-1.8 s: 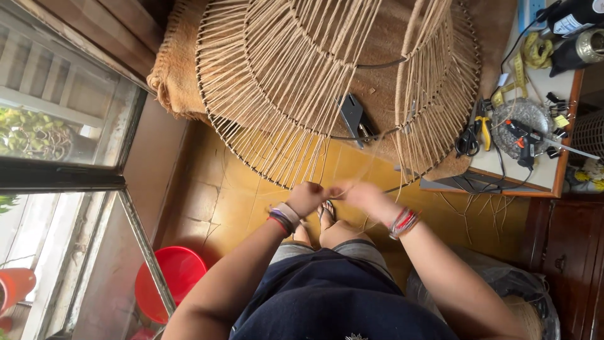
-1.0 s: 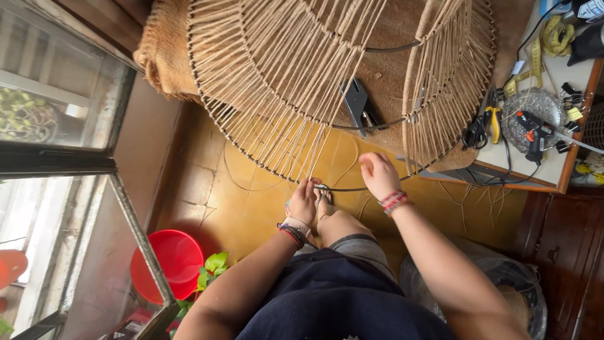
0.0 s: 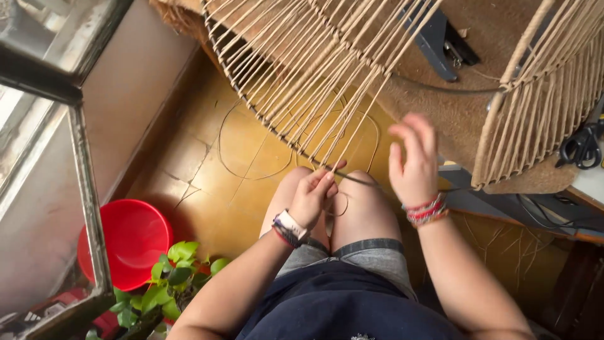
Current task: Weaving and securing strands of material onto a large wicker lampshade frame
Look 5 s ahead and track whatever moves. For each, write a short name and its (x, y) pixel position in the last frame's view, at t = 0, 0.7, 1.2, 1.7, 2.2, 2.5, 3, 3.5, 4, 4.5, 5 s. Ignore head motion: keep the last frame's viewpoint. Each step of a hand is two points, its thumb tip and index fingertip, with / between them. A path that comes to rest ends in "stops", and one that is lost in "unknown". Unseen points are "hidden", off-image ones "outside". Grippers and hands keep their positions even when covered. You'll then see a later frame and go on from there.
long tan twine strand: (334, 175) (340, 171) (336, 256) (326, 222) (344, 242) (353, 242) (327, 216) (382, 201) (340, 235) (354, 252) (390, 204)
left hand: (333, 171)/(339, 181) (342, 143)/(341, 147) (322, 200)/(346, 198) (332, 221)/(315, 240) (339, 231)/(326, 241) (340, 232)/(334, 237) (326, 222)/(328, 221) (340, 229)/(318, 235) (336, 225)/(325, 245) (339, 234)/(323, 240) (330, 235)/(315, 233)
right hand: (394, 143)/(392, 128) (339, 169)/(338, 174) (359, 256)/(351, 265) (351, 253)/(352, 249) (356, 260)/(351, 259) (347, 255)/(353, 265) (335, 227)/(340, 197) (384, 229)/(368, 223) (345, 258)/(345, 256) (358, 249)/(353, 248) (402, 228)/(428, 229)

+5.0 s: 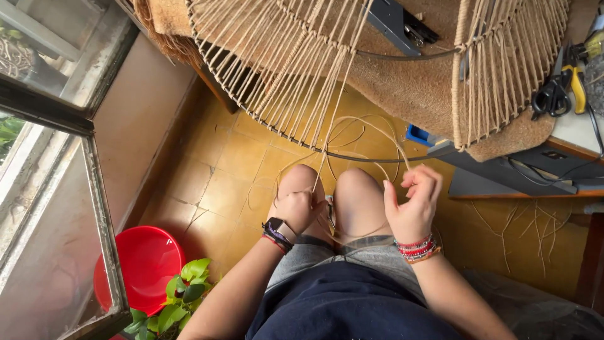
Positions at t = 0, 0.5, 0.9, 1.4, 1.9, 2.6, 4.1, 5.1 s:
long tan twine strand: (373, 164) (341, 217) (341, 213) (342, 222) (350, 211) (341, 218) (344, 139) (376, 15)
left hand: (324, 206)/(310, 206) (332, 197)/(327, 216) (333, 192)/(318, 206) (332, 199)/(327, 218) (331, 204)/(319, 213) (336, 199)/(336, 209) (330, 123)/(322, 124) (364, 15)/(365, 4)
right hand: (386, 182)/(409, 177) (353, 223)/(356, 215) (353, 221)/(350, 225) (347, 224)/(349, 225) (349, 209)/(344, 191) (354, 216)/(349, 217) (346, 132)/(347, 140) outside/(395, 8)

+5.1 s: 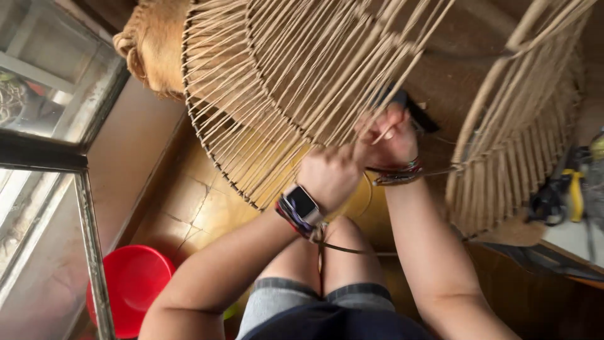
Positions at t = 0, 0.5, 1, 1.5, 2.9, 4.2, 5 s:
long tan twine strand: (376, 140) (384, 212) (325, 258) (349, 273) (341, 279) (341, 281) (349, 279)
left hand: (360, 155)/(363, 143) (350, 225)/(345, 234) (328, 242)/(327, 227) (340, 243)/(344, 243) (348, 238)/(353, 244) (335, 237)/(344, 245) (341, 232)/(351, 244)
right hand: (408, 114)/(397, 125) (411, 155)/(387, 160) (344, 286)/(344, 291) (378, 303)/(372, 313) (358, 303)/(358, 317) (358, 295)/(360, 297) (352, 296)/(355, 294)

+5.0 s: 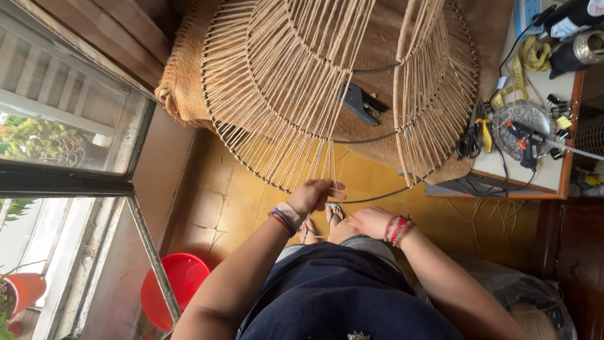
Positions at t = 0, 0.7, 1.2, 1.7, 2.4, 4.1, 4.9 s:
long tan twine strand: (342, 210) (326, 172) (338, 150) (354, 68) (368, 74) (358, 192) (358, 195)
left hand: (331, 183)/(339, 190) (314, 177)/(317, 166) (347, 161)/(340, 155) (359, 77)/(356, 69) (361, 67)/(355, 79) (348, 158)/(357, 167) (350, 158)/(361, 164)
right hand: (345, 218)/(348, 220) (349, 162)/(344, 144) (330, 139)/(329, 143) (359, 51)/(352, 55) (380, 59)/(374, 60) (364, 210)/(380, 223) (376, 212)/(379, 224)

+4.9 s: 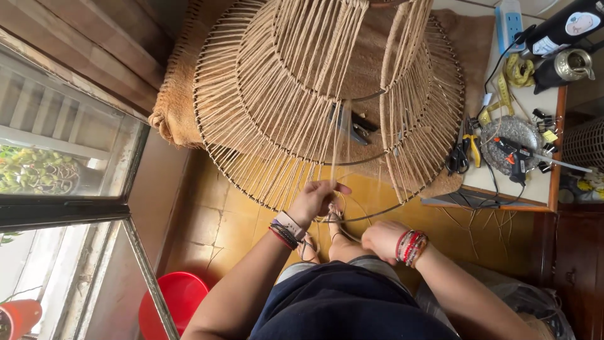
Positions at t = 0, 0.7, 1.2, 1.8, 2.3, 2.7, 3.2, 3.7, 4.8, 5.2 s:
long tan twine strand: (345, 221) (344, 201) (336, 212) (333, 165) (352, 172) (348, 201) (355, 199) (336, 175) (361, 194) (343, 225)
left hand: (336, 185)/(347, 191) (340, 199)/(336, 182) (332, 178)/(333, 174) (345, 179)/(342, 188) (342, 180)/(335, 195) (342, 187)/(330, 192) (325, 171)/(328, 166) (325, 168)/(328, 167) (326, 190)/(332, 191) (321, 197)/(329, 210)
right hand: (364, 238)/(367, 248) (353, 200)/(349, 208) (354, 218)/(351, 222) (333, 148)/(336, 134) (354, 134)/(348, 129) (364, 183)/(354, 168) (377, 240)/(385, 222) (344, 165)/(334, 164) (373, 149)/(365, 153) (358, 205)/(350, 208)

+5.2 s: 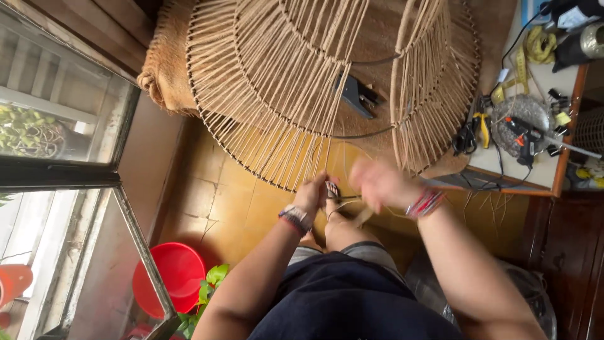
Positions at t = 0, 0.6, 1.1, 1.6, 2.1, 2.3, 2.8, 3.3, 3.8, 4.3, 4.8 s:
long tan twine strand: (347, 200) (341, 196) (350, 200) (348, 200) (342, 200) (344, 200) (350, 189) (357, 190) (347, 201) (354, 175) (329, 194)
left hand: (324, 170)/(332, 184) (334, 191)/(337, 196) (333, 195)/(331, 199) (333, 191)/(335, 199) (329, 188)/(334, 199) (337, 195)/(325, 203) (337, 197)/(322, 204) (334, 196)/(320, 204) (333, 197)/(328, 203) (334, 191)/(324, 205) (319, 199)/(322, 199)
right hand: (365, 179)/(357, 182) (361, 183)/(357, 192) (368, 179)/(364, 185) (357, 189)/(349, 194) (361, 185)/(352, 190) (351, 185)/(337, 174) (362, 157)/(346, 156) (361, 151)/(346, 150) (352, 168)/(341, 155) (360, 130)/(369, 127) (350, 208)/(354, 206)

